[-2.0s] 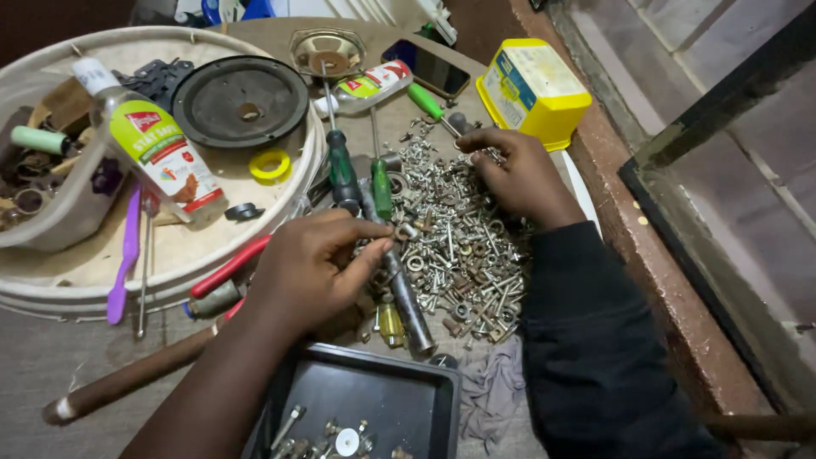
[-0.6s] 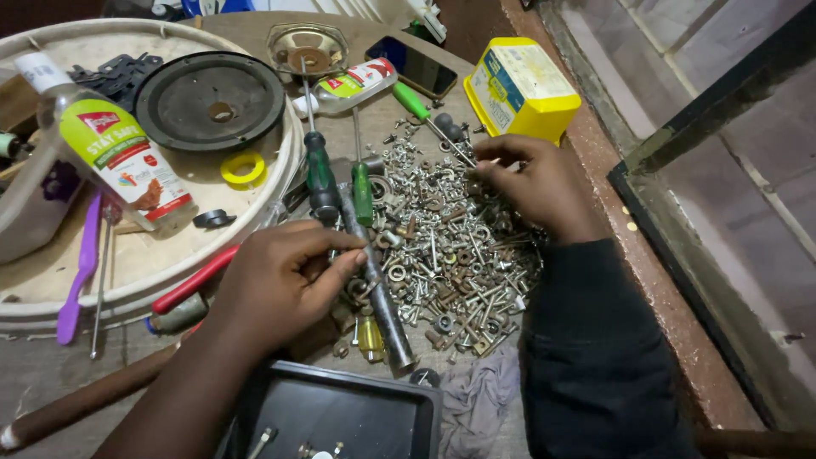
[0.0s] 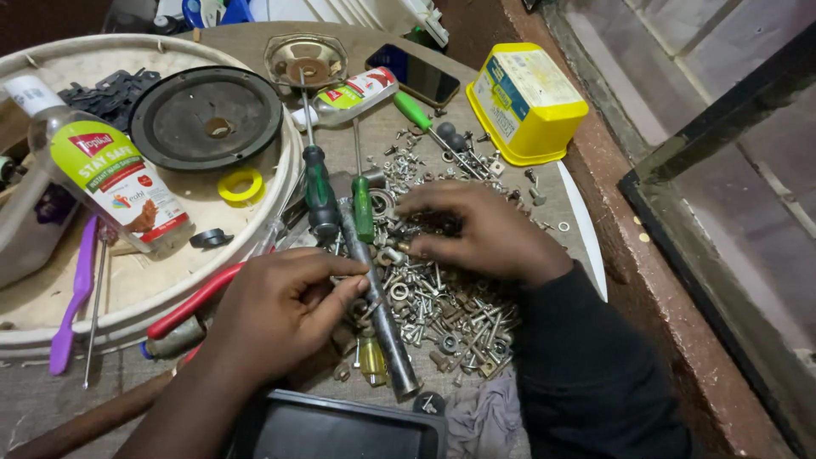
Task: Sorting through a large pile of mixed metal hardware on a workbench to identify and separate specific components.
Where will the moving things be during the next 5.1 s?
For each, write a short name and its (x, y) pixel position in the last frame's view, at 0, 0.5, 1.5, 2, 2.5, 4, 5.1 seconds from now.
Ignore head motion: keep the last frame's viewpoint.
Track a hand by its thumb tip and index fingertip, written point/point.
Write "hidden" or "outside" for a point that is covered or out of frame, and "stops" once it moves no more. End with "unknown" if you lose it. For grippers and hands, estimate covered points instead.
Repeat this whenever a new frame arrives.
right hand: (408, 251)/(393, 212) (416, 271)/(393, 211) (433, 200)/(421, 192) (424, 208)/(435, 214) (445, 210)/(439, 196) (485, 291)/(506, 264) (452, 364)/(434, 358)

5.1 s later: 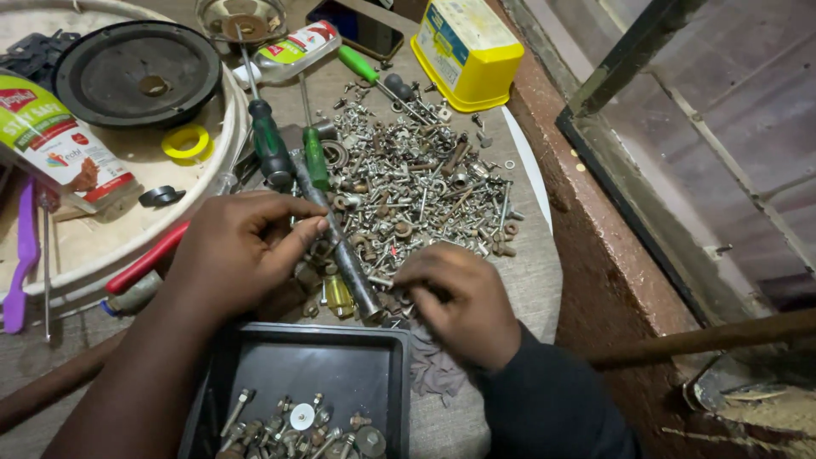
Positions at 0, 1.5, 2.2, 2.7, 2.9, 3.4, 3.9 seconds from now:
left hand: (320, 227)/(326, 217) (287, 234)/(328, 221) (273, 232)/(324, 213) (306, 221)/(319, 198) (318, 230)/(325, 201) (316, 229)/(324, 205) (331, 245)/(326, 232)
right hand: (416, 285)/(398, 281) (504, 209)/(487, 205) (482, 224)/(465, 220) (521, 195)/(515, 185) (519, 195)/(516, 183) (527, 192)/(541, 163) (520, 193)/(518, 181)

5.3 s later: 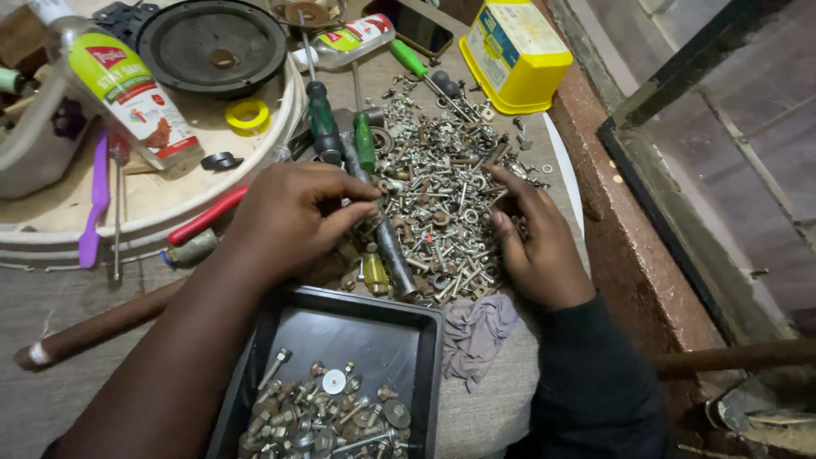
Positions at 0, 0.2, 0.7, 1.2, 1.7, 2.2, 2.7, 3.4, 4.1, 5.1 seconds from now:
small silver bolt: hidden (462, 196) (385, 133) (357, 159) (352, 159) (358, 155) (357, 159) (362, 165) (362, 164) (351, 161)
left hand: (373, 206)/(382, 194) (366, 196)/(375, 177) (348, 168)/(336, 112) (357, 176)/(342, 120) (351, 169)/(341, 118) (345, 165)/(334, 115) (359, 171)/(354, 128) (349, 182)/(365, 140) (347, 163)/(351, 156) (333, 147)/(337, 153)
right hand: (499, 212)/(490, 169) (475, 204)/(465, 182) (385, 143)/(394, 119) (372, 159)/(379, 145) (369, 160)/(380, 164) (369, 164)/(369, 150) (375, 155)/(368, 159) (366, 174)/(365, 159) (370, 169)/(367, 154) (370, 166)/(372, 148)

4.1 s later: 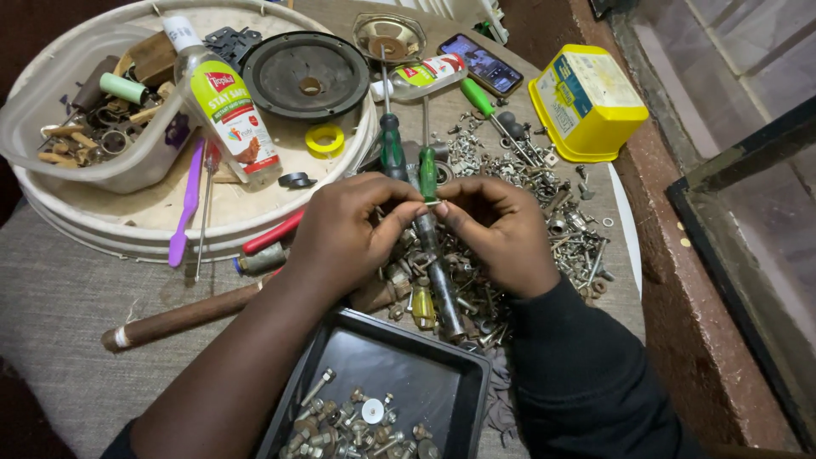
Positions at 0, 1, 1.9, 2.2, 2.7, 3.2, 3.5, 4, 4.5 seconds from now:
small silver bolt: (431, 204) (420, 200) (432, 217) (433, 218) (452, 223) (455, 227) (454, 233) (446, 218) hidden
left hand: (418, 204)/(422, 197) (405, 185)/(408, 190) (425, 221)/(430, 207) (424, 220)/(433, 207) (430, 230)/(442, 220) (435, 229)/(445, 218) (439, 235)/(448, 225) (432, 221)/(442, 211) (416, 198)/(428, 189)
right hand: (437, 209)/(435, 194) (439, 207)/(443, 191) (552, 175)/(560, 163) (506, 199)/(505, 181) (469, 222)/(468, 206) (469, 230)/(466, 212) (472, 219)/(462, 231) (477, 213)/(476, 201) (394, 340)/(389, 325)

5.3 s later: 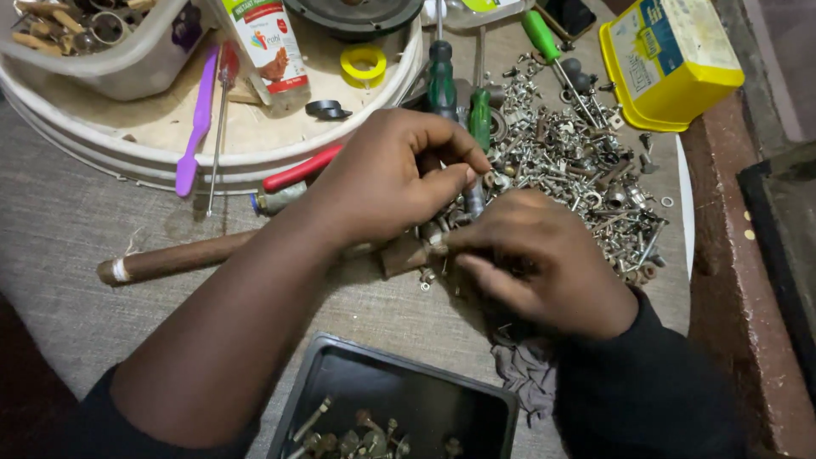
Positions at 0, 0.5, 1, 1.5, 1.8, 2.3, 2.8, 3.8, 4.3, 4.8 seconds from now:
small silver bolt: hidden hidden (494, 138) (494, 148) (489, 152) (497, 163) (494, 163) (502, 156) (499, 155) (484, 172)
left hand: (469, 173)/(485, 174) (467, 174)/(487, 173) (468, 143)/(476, 132) (474, 153)/(481, 139) (469, 155)/(474, 144) (472, 164)/(482, 154) (470, 169)/(477, 157) (467, 158)/(474, 148) (473, 152)/(478, 140) (477, 175)/(474, 168)
right hand: (458, 262)/(444, 242) (420, 284)/(424, 279) (509, 147)/(507, 126) (511, 147)/(502, 136) (503, 155)/(508, 132) (525, 135)/(501, 177) (516, 151)/(500, 162) (521, 159)/(510, 143) (527, 156)/(502, 157) (507, 164)/(490, 190)

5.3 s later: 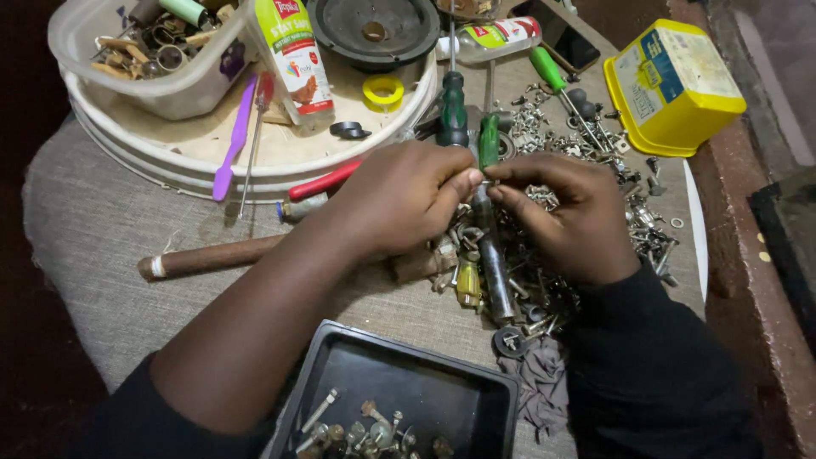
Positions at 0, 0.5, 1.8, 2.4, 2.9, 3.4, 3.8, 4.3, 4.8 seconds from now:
left hand: (469, 176)/(472, 187) (475, 159)/(461, 188) (491, 210)/(500, 195) (490, 209)/(492, 199) (481, 214)/(483, 211) (485, 217)/(488, 212) (483, 216)/(487, 212) (483, 221)/(485, 214) (486, 224)/(485, 214)
right hand: (493, 188)/(488, 174) (488, 207)/(494, 175) (705, 138)/(701, 131) (600, 173)/(605, 156) (583, 181)/(585, 168) (575, 191)/(568, 181) (574, 205)/(546, 194) (590, 141)/(588, 124) (584, 140)/(565, 139)

